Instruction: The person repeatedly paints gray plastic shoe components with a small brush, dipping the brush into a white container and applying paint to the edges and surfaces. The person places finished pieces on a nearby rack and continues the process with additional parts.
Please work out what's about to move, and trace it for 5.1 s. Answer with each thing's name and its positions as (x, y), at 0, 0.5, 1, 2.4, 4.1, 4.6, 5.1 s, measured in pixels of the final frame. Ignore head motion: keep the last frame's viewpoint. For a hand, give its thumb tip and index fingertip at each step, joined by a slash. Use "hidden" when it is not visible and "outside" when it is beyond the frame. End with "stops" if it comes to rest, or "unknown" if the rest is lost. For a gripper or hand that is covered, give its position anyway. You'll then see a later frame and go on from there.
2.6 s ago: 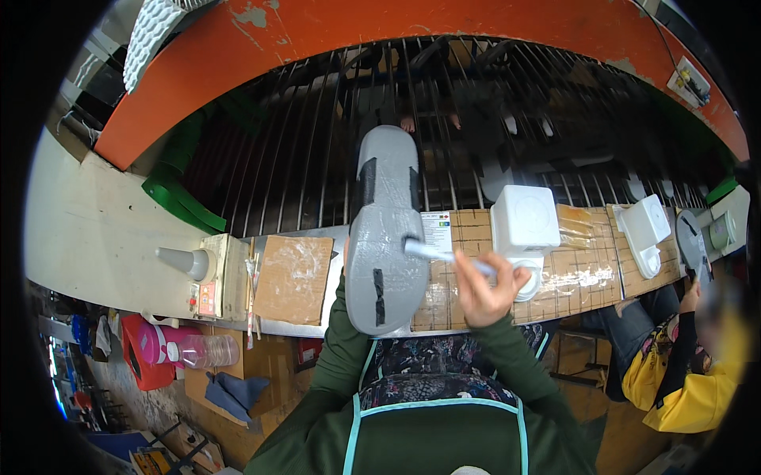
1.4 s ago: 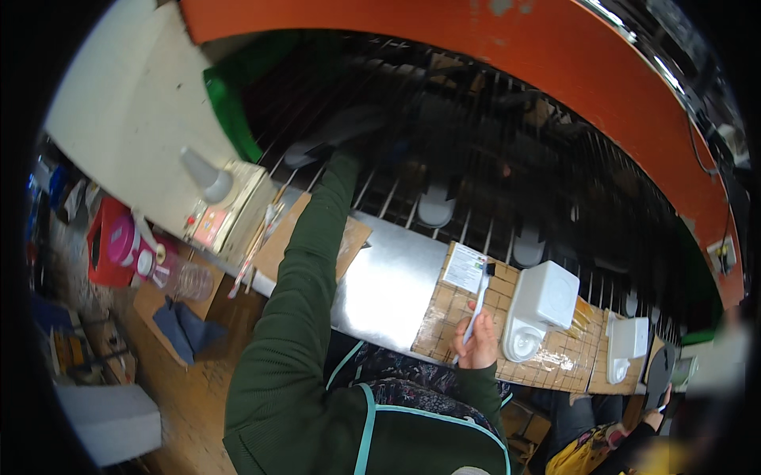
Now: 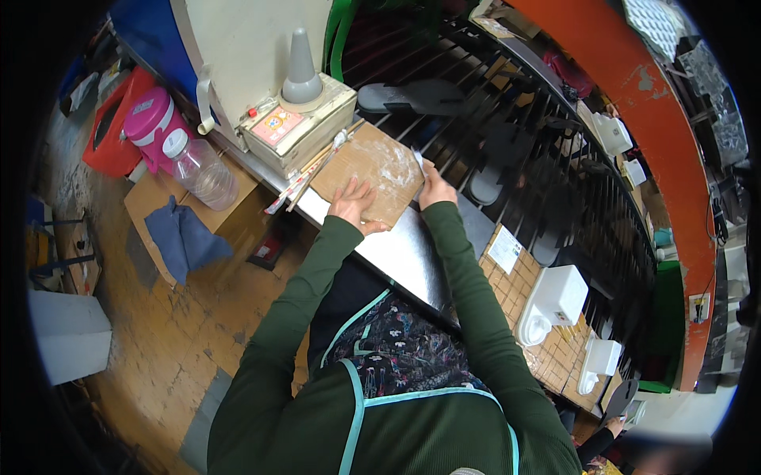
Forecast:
gray flip-flop with black strap: hidden hidden hidden hidden (450, 245) (474, 248) (506, 292)
small white-handled brush: (422, 166) (419, 181) (406, 204) (416, 211) (534, 344) (525, 348) (560, 332)
left hand: (385, 234)/(371, 191) (386, 231)/(371, 189) (389, 231)/(371, 191) (381, 224)/(355, 180) (458, 276)/(450, 244) (440, 229)/(474, 226) (474, 277)/(501, 286)
right hand: (426, 180)/(429, 163) (424, 197)/(428, 182) (409, 229)/(405, 200) (424, 215)/(423, 215) (531, 347)/(536, 345) (531, 350)/(524, 355) (555, 341)/(568, 339)

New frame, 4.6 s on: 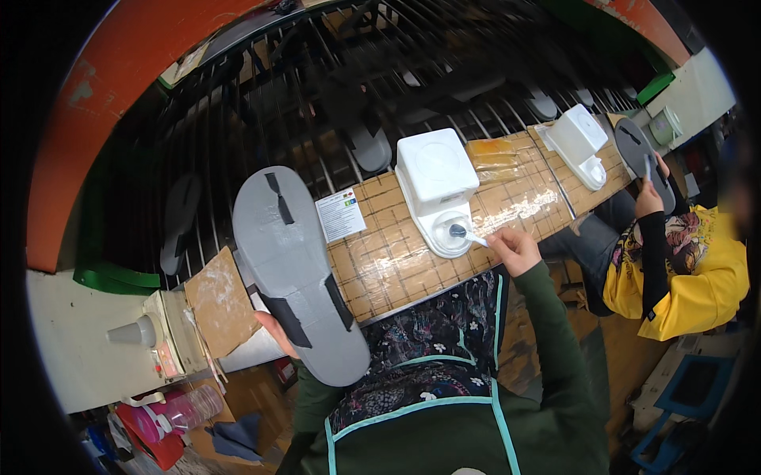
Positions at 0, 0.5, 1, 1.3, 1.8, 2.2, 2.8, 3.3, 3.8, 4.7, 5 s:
gray flip-flop with black strap: (297, 275) (375, 253) (385, 254) (378, 256) (375, 255) (379, 263) (370, 280) (366, 290) (361, 283) (360, 286) (362, 281)
small white-handled brush: (480, 240) (461, 226) (403, 218) (405, 183) (421, 177) (426, 189) (419, 205) (411, 220) (402, 231) (404, 260) (401, 263)
left hand: (254, 314)/(275, 266) (327, 291)/(369, 250) (372, 318)/(379, 258) (372, 327)/(377, 266) (371, 336)/(377, 284) (366, 331)/(381, 276) (351, 326)/(364, 274) (346, 319)/(358, 275) (339, 303)/(358, 272) (320, 303)/(346, 253) (303, 291)/(351, 249)
right hand: (487, 236)/(488, 245) (470, 238)/(476, 224) (412, 226)/(409, 213) (415, 190)/(411, 179) (430, 184)/(427, 171) (437, 195)/(433, 181) (429, 208)/(425, 195) (421, 224)/(415, 209) (413, 238)/(409, 221) (412, 253)/(408, 238) (416, 261)/(411, 248)

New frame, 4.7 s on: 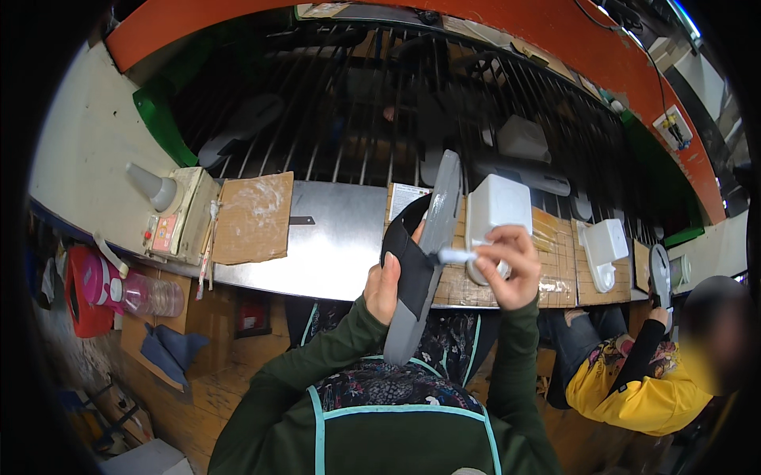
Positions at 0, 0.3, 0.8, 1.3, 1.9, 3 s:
small white-handled brush: (468, 255) (463, 257) (456, 287) (463, 273) (462, 289) (438, 314)
left hand: (388, 253)/(419, 230) (370, 239)/(423, 230) (370, 244)/(408, 217) (392, 266)/(413, 238) (399, 263)/(419, 235) (383, 226)/(436, 233)
right hand: (477, 253)/(481, 240) (475, 261)/(477, 249) (459, 294)/(458, 285) (466, 284)/(475, 273) (467, 299)/(474, 288) (451, 319)/(451, 307)

